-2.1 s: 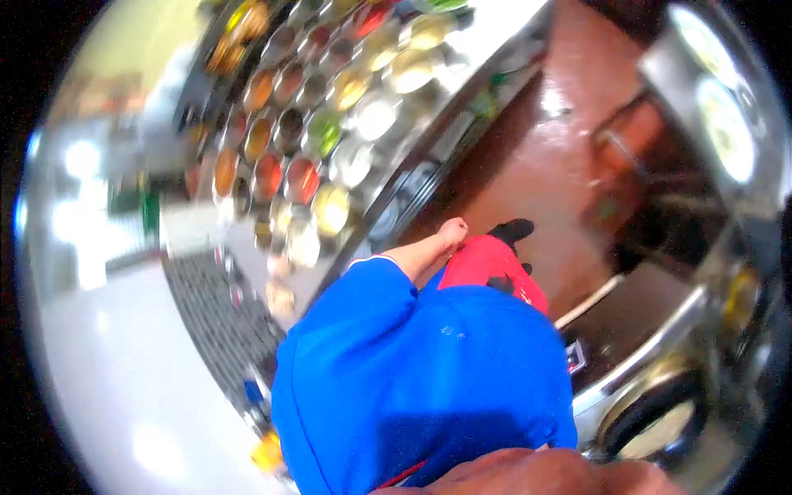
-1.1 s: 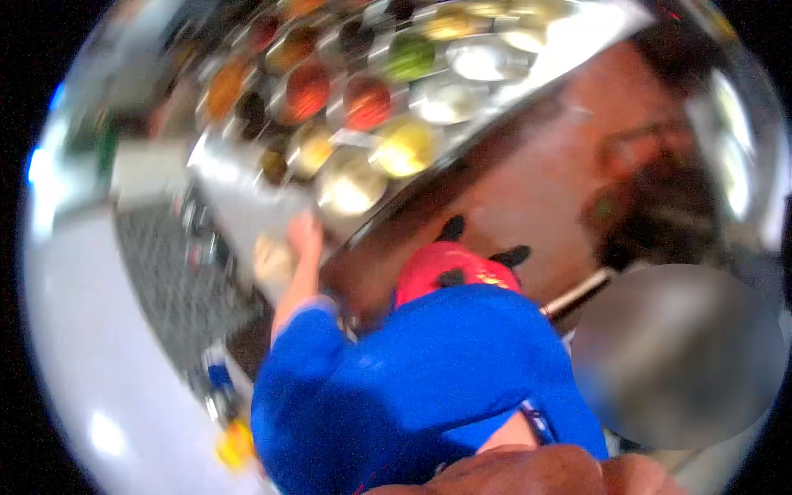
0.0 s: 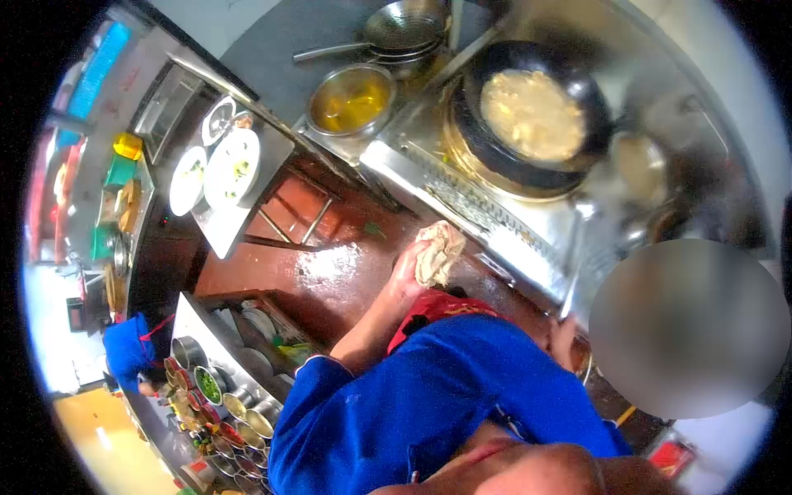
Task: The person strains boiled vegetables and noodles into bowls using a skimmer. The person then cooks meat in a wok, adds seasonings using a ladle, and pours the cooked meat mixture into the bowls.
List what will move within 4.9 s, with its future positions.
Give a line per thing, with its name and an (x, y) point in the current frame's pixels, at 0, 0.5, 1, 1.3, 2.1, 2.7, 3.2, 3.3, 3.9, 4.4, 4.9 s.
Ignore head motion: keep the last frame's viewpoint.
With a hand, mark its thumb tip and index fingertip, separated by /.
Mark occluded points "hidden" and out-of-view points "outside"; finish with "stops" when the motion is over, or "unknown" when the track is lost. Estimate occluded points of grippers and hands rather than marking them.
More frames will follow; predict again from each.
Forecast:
beige cloth: (438, 251) (330, 234) (311, 221) (336, 199) (377, 204) (373, 199) (367, 199) (368, 200) (365, 197) (356, 206) (344, 197)
perforated metal skimmer: (403, 25) (403, 25) (394, 28) (415, 20) (546, 84) (576, 109) (540, 103) (537, 101) (547, 93) (498, 46) (399, 33)
long metal ladle: (577, 254) hidden hidden hidden (566, 174) (566, 174) (566, 174) hidden hidden hidden hidden
pale fried food slices: (533, 115) (533, 115) (533, 115) (533, 115) (533, 115) (530, 115) (512, 104) (511, 100) (533, 88) (494, 47) (398, 34)
left hand: (428, 241)/(440, 230) (320, 222)/(330, 214) (307, 208)/(318, 204) (332, 186)/(345, 184) (376, 191)/(389, 190) (371, 185)/(385, 185) (366, 184)/(382, 183) (365, 186)/(381, 185) (361, 179)/(376, 177) (352, 188)/(365, 186) (339, 190)/(348, 176)
right hand: (553, 320)/(564, 314) (329, 93)/(344, 100) (337, 51)/(337, 54) (396, 73)/(400, 75) (590, 157)/(597, 150) (593, 172)/(595, 175) (542, 151)/(547, 155) (538, 142)/(543, 147) (548, 148)/(539, 148) (481, 91)/(476, 94) (374, 62)/(365, 75)

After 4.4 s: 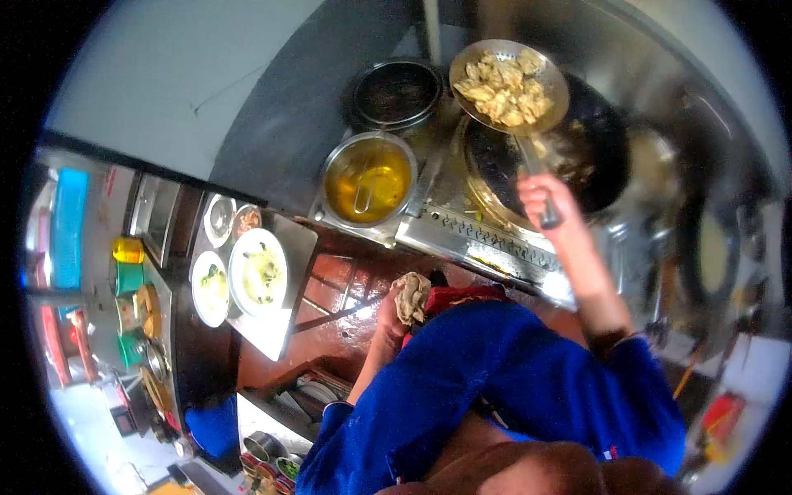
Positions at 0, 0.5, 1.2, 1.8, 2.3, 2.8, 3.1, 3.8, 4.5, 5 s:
beige cloth: (412, 297) (402, 300) (530, 218) (550, 213) (550, 215) (510, 202) (463, 185) (425, 158) (417, 151) (410, 145)
perforated metal skimmer: (509, 87) (391, 84) stops
black wok: (557, 146) (557, 146) (552, 140) (550, 139) (551, 138) (557, 137) (536, 114) (510, 88) (502, 82) (503, 72)
long metal ladle: hidden hidden (619, 273) (632, 178) (609, 112) (590, 96) (543, 62) (441, 17) (442, 1) outside
pale fried food slices: (505, 88) (390, 86) stops
left hand: (404, 282)/(417, 276) (399, 297)/(403, 278) (516, 205)/(536, 203) (545, 201)/(552, 199) (549, 201)/(550, 200) (501, 183)/(507, 180) (452, 167)/(457, 164) (414, 146)/(418, 142) (406, 140)/(416, 132) (400, 133)/(413, 123)
right hand: (534, 179)/(527, 179) (402, 155)/(392, 169) (609, 338)/(614, 338) (630, 250)/(632, 238) (644, 152)/(643, 136) (652, 162)/(648, 134) (628, 130)/(618, 106) (549, 35)/(544, 27) outside outside

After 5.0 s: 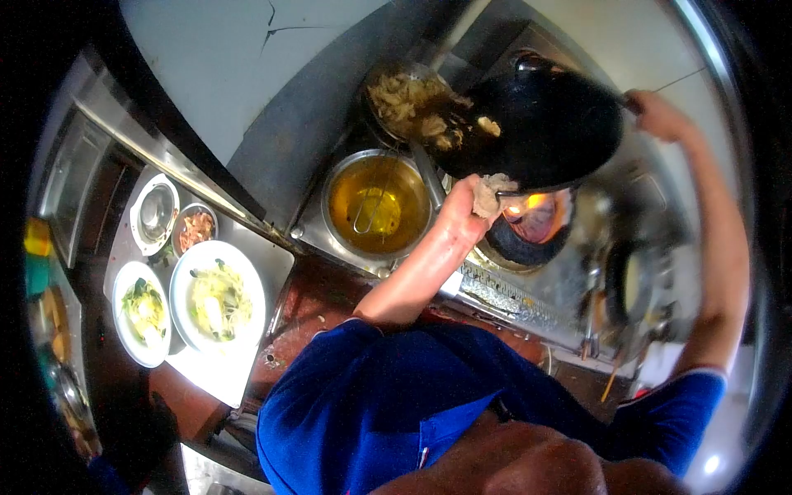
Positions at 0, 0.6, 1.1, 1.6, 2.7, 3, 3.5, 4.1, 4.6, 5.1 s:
beige cloth: (491, 194) (493, 193) (497, 211) (501, 212) (506, 283) (506, 336) (484, 369) (266, 348) (259, 394) (274, 407)
black wok: (522, 129) (535, 126) (529, 140) (529, 146) (527, 209) (533, 249) (523, 284) stops
long metal ladle: (577, 79) (585, 74) (588, 82) (537, 157) (572, 231) (560, 287) (539, 323) (518, 325) hidden hidden
large white bowl of noodles and greens: (218, 298) (218, 298) (218, 298) (218, 298) (218, 298) (218, 298) (218, 298) (215, 304) (216, 337) (219, 331)
small steel bowl: (196, 229) (196, 229) (196, 229) (196, 229) (196, 229) (196, 229) (196, 229) (196, 229) (196, 229) (269, 269)
pink meat pieces: (196, 230) (196, 230) (196, 230) (196, 230) (196, 230) (196, 230) (196, 230) (196, 230) (196, 230) (273, 265)
left hand: (483, 179)/(501, 175) (484, 176)/(504, 174) (489, 196)/(500, 193) (492, 194)/(503, 193) (507, 266)/(513, 270) (513, 322)/(511, 315) (489, 359)/(491, 353) (240, 338)/(258, 325) (237, 382)/(243, 372) (260, 395)/(267, 389)
right hand: (643, 117)/(634, 107) (656, 118)/(642, 102) (643, 164)/(640, 131) (587, 211)/(581, 206) (573, 320)/(582, 295) (549, 360)/(561, 338) (541, 380)/(544, 363) (519, 376)/(533, 359) (217, 241)/(224, 238) (292, 280)/(293, 273)

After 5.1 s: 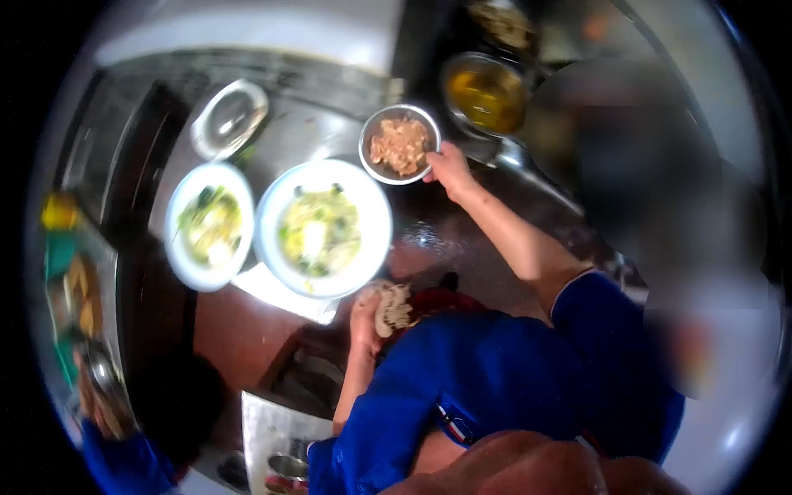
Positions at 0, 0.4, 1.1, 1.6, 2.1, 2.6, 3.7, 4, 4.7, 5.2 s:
beige cloth: (392, 308) (405, 283) (422, 310) (398, 318) (406, 316) (558, 288) (618, 186) (607, 162) (562, 211) (572, 104)
perforated metal skimmer: (502, 22) (502, 22) (502, 22) (502, 22) (502, 22) (502, 22) (502, 22) (502, 22) (502, 22) (523, 33)
black wok: (612, 180) (612, 180) (612, 180) (612, 180) (612, 180) (612, 180) (640, 144) (622, 125) stops
long metal ladle: hidden hidden (633, 221) (630, 223) (627, 225) (624, 227) (657, 191) (644, 172) (638, 149) (650, 165)
small steel bowl: (400, 145) (617, 191) (660, 209) (406, 159) (291, 133) stops
pale fried food slices: (502, 22) (502, 22) (502, 22) (502, 22) (502, 22) (502, 22) (502, 22) (502, 22) (502, 22) (524, 34)
pink meat pieces: (400, 145) (610, 190) (596, 203) (596, 203) (596, 203) (596, 203) (626, 150) (611, 135) (613, 123) (625, 135)
left hand: (377, 294)/(382, 288) (376, 270)/(396, 261) (405, 292)/(415, 288) (387, 298)/(396, 292) (397, 302)/(402, 296) (556, 271)/(559, 268) (621, 180)/(617, 172) (608, 155)/(606, 149) (563, 201)/(558, 196) (573, 91)/(568, 85)
right hand: (427, 155)/(424, 151) (623, 216)/(622, 210) (669, 220)/(671, 219) (441, 171)/(436, 166) (427, 205)/(423, 188) (628, 283)/(637, 264) (651, 245)/(654, 229) (647, 220)/(647, 204) (640, 185)/(640, 171) (655, 209)/(648, 196)

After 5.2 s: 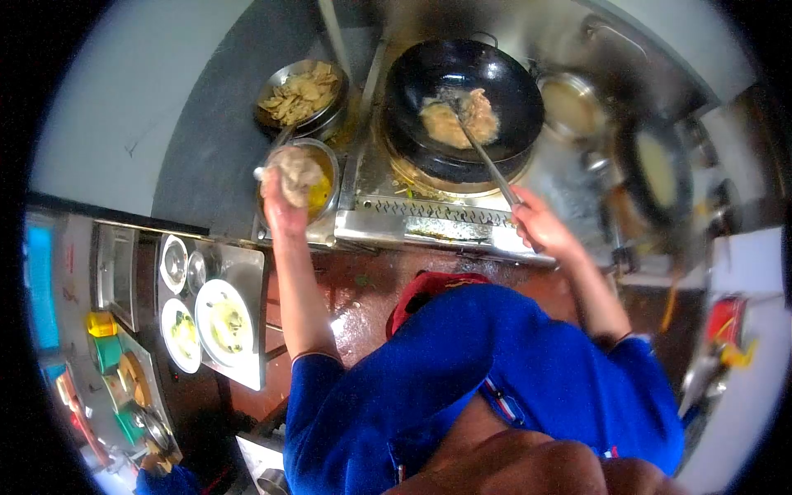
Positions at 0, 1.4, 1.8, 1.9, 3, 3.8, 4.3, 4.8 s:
beige cloth: (295, 174) (386, 275) (385, 278) (388, 277) (387, 272) (396, 269) (384, 273) (382, 268)
long metal ladle: (480, 148) (498, 133) (504, 140) (491, 140) (517, 130) (485, 155) (514, 147) (473, 142)
pink meat pieces: (460, 120) (465, 113) (466, 112) (463, 114) (470, 105) (472, 104) (468, 106) (458, 114)
left hand: (277, 169)/(284, 158) (363, 261)/(380, 248) (361, 263)/(380, 252) (363, 262)/(381, 251) (363, 259)/(381, 246) (373, 255)/(388, 243) (370, 271)/(381, 249) (370, 271)/(378, 242)
right hand: (517, 209)/(512, 189) (516, 181)/(516, 168) (515, 187)/(517, 169) (511, 191)/(510, 172) (525, 185)/(527, 167) (525, 208)/(519, 176) (547, 209)/(546, 187) (508, 205)/(506, 179)

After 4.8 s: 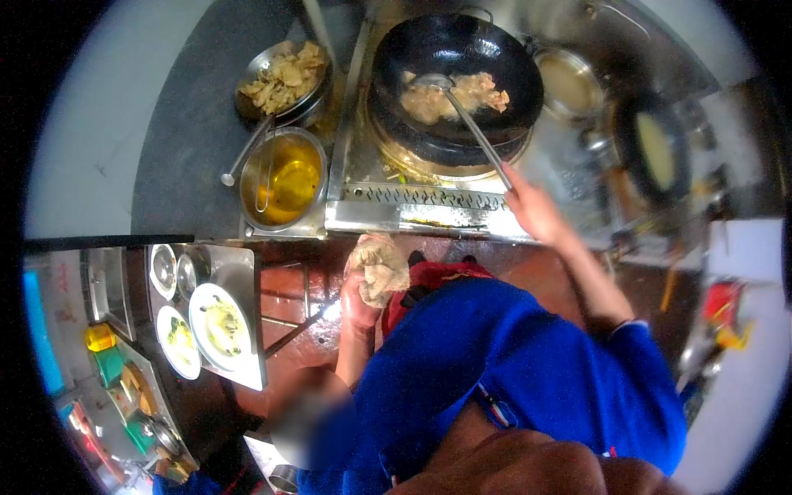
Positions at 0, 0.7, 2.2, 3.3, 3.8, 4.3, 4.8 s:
beige cloth: (380, 269) (375, 263) (396, 226) (451, 158) (376, 146) (309, 130) (303, 125)
black wok: (457, 82) (457, 82) (457, 82) (448, 87) (401, 56) (339, 27) (327, 18)
long metal ladle: (473, 127) (472, 139) (521, 123) (467, 71) (418, 83) (305, 43) (263, 38)
pink meat pieces: (454, 97) (445, 94) (456, 90) (451, 97) (381, 73) (282, 66) (263, 62)
left hand: (367, 273)/(374, 240) (361, 266)/(370, 236) (380, 227)/(389, 199) (437, 142)/(438, 140) (365, 130)/(370, 126) (296, 113)/(313, 105) (291, 110)/(305, 101)
right hand: (511, 195)/(508, 167) (504, 209)/(503, 183) (545, 205)/(549, 180) (540, 147)/(522, 107) (517, 159)/(486, 108) (372, 34)/(350, 21) (287, 2)/(287, 5)

